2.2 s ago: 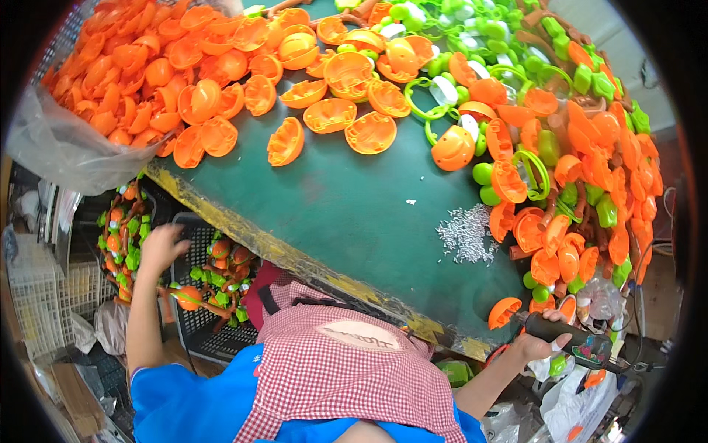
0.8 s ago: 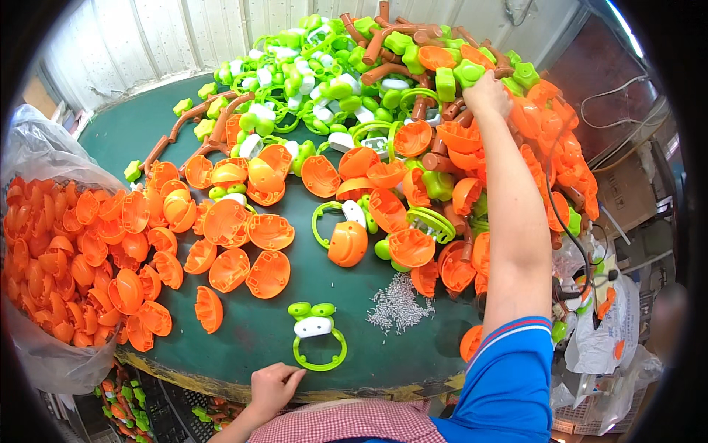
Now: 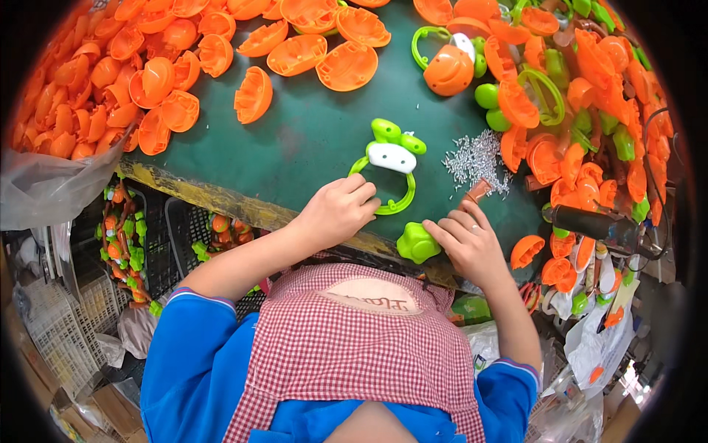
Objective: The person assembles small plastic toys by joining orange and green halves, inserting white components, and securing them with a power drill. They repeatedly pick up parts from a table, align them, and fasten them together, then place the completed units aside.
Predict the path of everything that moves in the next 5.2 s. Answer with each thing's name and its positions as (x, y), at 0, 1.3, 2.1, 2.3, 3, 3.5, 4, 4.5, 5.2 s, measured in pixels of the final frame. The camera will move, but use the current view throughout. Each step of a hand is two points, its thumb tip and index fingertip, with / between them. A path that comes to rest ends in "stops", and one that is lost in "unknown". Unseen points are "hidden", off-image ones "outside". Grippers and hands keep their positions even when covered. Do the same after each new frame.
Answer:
green ring with white eyes: (386, 168) (401, 180) (404, 193) (404, 187) (408, 197) (402, 200) (413, 195) (415, 197) (424, 179)
brown branch with green star: (451, 221) (452, 204) (459, 219) (458, 216) (461, 218) (462, 218) stops
brown branch with green star: outside outside outside outside (321, 178) (336, 192) (342, 183) stops
orange back half-shell: (297, 54) (297, 54) (297, 54) (297, 54) (297, 54) (297, 54) (297, 54) (297, 54) (452, 215)
left hand: (368, 216)/(364, 211) (381, 227)/(378, 222) outside outside (329, 194)/(317, 193) (339, 208)/(324, 191) (297, 98)/(309, 81) (276, 110)/(256, 93) (426, 248)/(442, 235)
right hand: (448, 239)/(431, 220) (413, 234)/(417, 212) (406, 240)/(400, 228) (403, 233)/(402, 224) (415, 245)/(413, 242) (412, 246)/(408, 242) (408, 245)/(405, 233) (418, 240)/(418, 231) (449, 228)/(465, 201)

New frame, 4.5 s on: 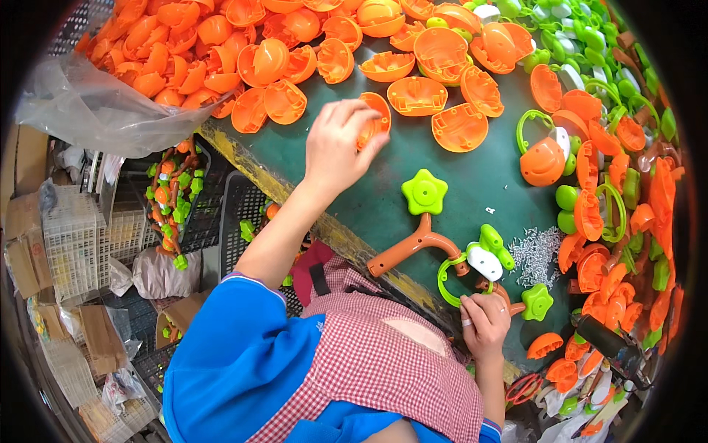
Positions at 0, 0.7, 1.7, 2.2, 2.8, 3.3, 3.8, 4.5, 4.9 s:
green ring with white eyes: (476, 269) (495, 265) (491, 265) (489, 263) (479, 268) (482, 265) (481, 265) (480, 265) (487, 262)
brown branch with green star: (424, 238) (424, 238) (419, 251) (417, 245) (410, 245) (413, 243) (411, 241) (407, 244) (407, 248)
orange back half-shell: (417, 95) (505, 304) (469, 348) (473, 285) (462, 285) (461, 283) (457, 279) (464, 283) hidden
orange face half-shell: (544, 346) (544, 346) (544, 346) (544, 346) (544, 346) (544, 346) (535, 334) (498, 323) (463, 286)
left hand: (385, 141)/(373, 117) (473, 325)/(488, 316) (501, 258)/(481, 258) (503, 262)/(484, 259) (490, 275)/(478, 257) (493, 268)/(477, 254) (492, 261)/(475, 251) (491, 266)/(473, 253) (495, 276)/(469, 248)
right hand: (462, 308)/(466, 300) (495, 310)/(517, 292) (477, 340)/(481, 318) (491, 320)/(483, 282) (488, 306)/(502, 292) (454, 309)/(469, 288) (526, 347)/(538, 348) (476, 336)/(525, 316) (453, 309)/(488, 280)

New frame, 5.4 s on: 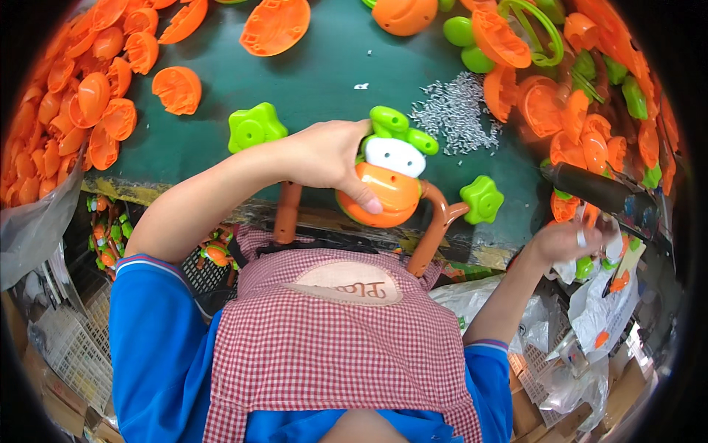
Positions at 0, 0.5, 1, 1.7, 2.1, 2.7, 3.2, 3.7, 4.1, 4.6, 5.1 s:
black electric screwdriver: (603, 195) (574, 204) (563, 251) (565, 241) (515, 148) (526, 73) (597, 150) (579, 264) (543, 239) (569, 212) (578, 244)
green ring with white eyes: (393, 158) (389, 151) (393, 151) (398, 149) (398, 148) (399, 151) (405, 158) (407, 150) (407, 154) (402, 147) (399, 133)
brown branch with green star: (441, 214) (444, 208) (437, 211) (440, 211) (434, 227) (443, 209) (445, 209) (440, 213) (436, 217) (442, 206) (442, 211)
brown branch with green star: (291, 177) (289, 165) (297, 168) (303, 165) (307, 169) (301, 165) (291, 184) (299, 166) (298, 168) (292, 164) (292, 167)
orange face half-shell: (382, 195) (382, 187) (391, 185) (396, 188) (400, 190) (400, 192) (386, 192) (397, 188) (398, 192) (393, 186) (394, 196)
left hand: (371, 212)/(378, 143) (371, 193)/(375, 122) (386, 213)/(389, 194) (383, 220)/(385, 193) (388, 224)/(388, 201) (394, 222)/(387, 188) (435, 129)/(432, 114) (398, 210)/(411, 169) (399, 217)/(414, 176) (399, 213)/(406, 170) (420, 192)/(423, 178)
right hand: (603, 233)/(611, 213) (551, 193)/(578, 146) (566, 318)/(599, 189) (534, 316)/(583, 138) (432, 170)/(461, 95) (475, 76)/(497, 24) (600, 201)/(600, 74) (553, 332)/(595, 172) (491, 275)/(520, 158) (533, 231)/(547, 124) (584, 313)/(621, 174)

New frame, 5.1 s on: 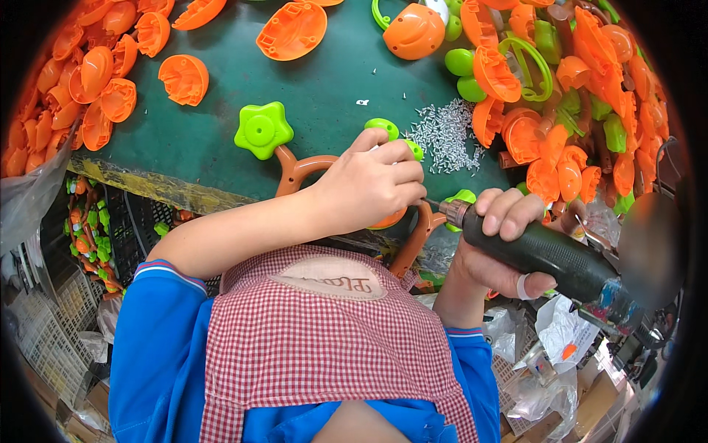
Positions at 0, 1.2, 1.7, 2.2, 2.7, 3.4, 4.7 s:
black electric screwdriver: (548, 257) (457, 304) (550, 163) (552, 175) (556, 221) (533, 232) (603, 308)
green ring with white eyes: (394, 148) (391, 161) (397, 164) (402, 163) (402, 163) (393, 160) (387, 154)
brown branch with green star: (426, 223) (400, 260) (426, 228) (428, 222) (428, 222) (423, 229) (448, 221)
brown branch with green star: (293, 169) (287, 167) (292, 168) (291, 165) (291, 165) (289, 158) (278, 139)
orange face half-shell: (383, 206) (378, 195) (384, 199) (382, 199) (382, 199) (383, 197) (403, 146)
left hand: (407, 204)/(411, 192) (363, 218)/(394, 187) (374, 225)/(398, 185) (424, 139)/(426, 129) (405, 168)/(419, 155) (397, 201)/(402, 123) (398, 117)/(377, 106)
right hand: (552, 314)/(590, 202) (403, 320)/(420, 208) (519, 176)/(531, 94) (541, 193)/(550, 112) (556, 288)/(586, 149) (534, 303)/(559, 135) (606, 344)/(644, 262)

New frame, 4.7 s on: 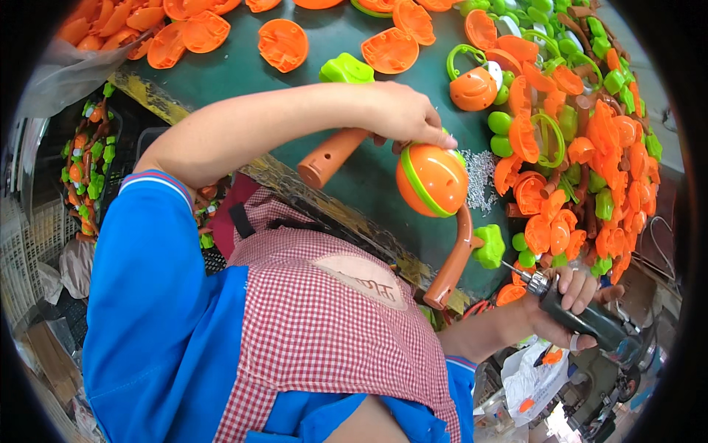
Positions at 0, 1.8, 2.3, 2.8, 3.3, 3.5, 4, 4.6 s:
black electric screwdriver: (586, 319) (619, 295) stops
brown branch with green star: hidden outside (354, 121) (355, 127) stops
brown branch with green star: hidden hidden (578, 175) (586, 176) (607, 171) (617, 183) (510, 259) (450, 249)
green ring with white eyes: (549, 141) (549, 141) (549, 141) (538, 145) (542, 110) (549, 97) (429, 213) (408, 196)
left hand: (452, 150)/(429, 138) outside (338, 167)/(361, 126) (531, 131)/(543, 126) (557, 97)/(554, 87) (559, 64)/(547, 61) (380, 236)/(399, 235) (365, 230)/(378, 226)
right hand: (588, 353)/(618, 287) (544, 152)/(557, 142) (569, 173)/(573, 169) (580, 172)/(592, 172) (629, 181)/(627, 184) (646, 209)/(640, 204) (501, 237)/(515, 205) (435, 236)/(451, 222)

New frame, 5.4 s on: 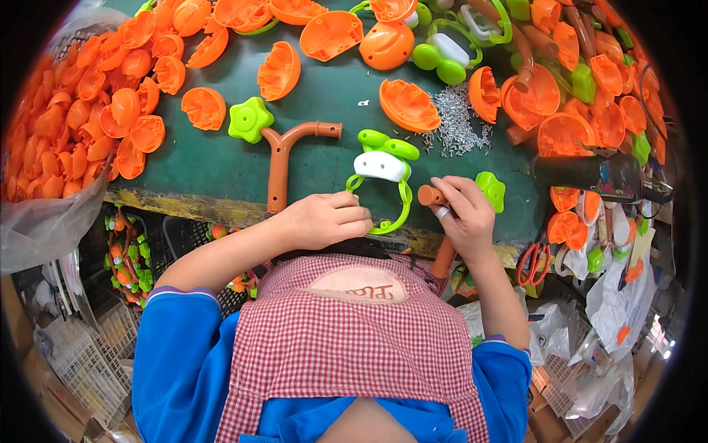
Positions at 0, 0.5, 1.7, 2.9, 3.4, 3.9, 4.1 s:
brown branch with green star: (281, 144) (281, 144) (293, 195) (301, 191) (301, 191) (302, 206) (302, 204)
brown branch with green star: (455, 208) (450, 221) (445, 213) (435, 213) (438, 225) stops
green ring with white eyes: (381, 178) (386, 188) (393, 184) (395, 186) (383, 148) (389, 194) (389, 183)
orange back half-shell: (147, 133) (147, 133) (147, 133) (147, 136) (381, 176) (457, 209) (456, 205)
left hand: (354, 232)/(363, 226) (356, 239)/(365, 231) (332, 193)/(343, 174) (166, 141)/(157, 131) (377, 227)/(383, 215) (397, 187)/(380, 168) (399, 191)/(379, 169)
right hand: (434, 205)/(431, 181) (427, 215)/(418, 192) (406, 237)/(402, 229) (407, 234)/(397, 225) (400, 195)/(413, 152) (471, 202)/(473, 192) (464, 218)/(464, 201)

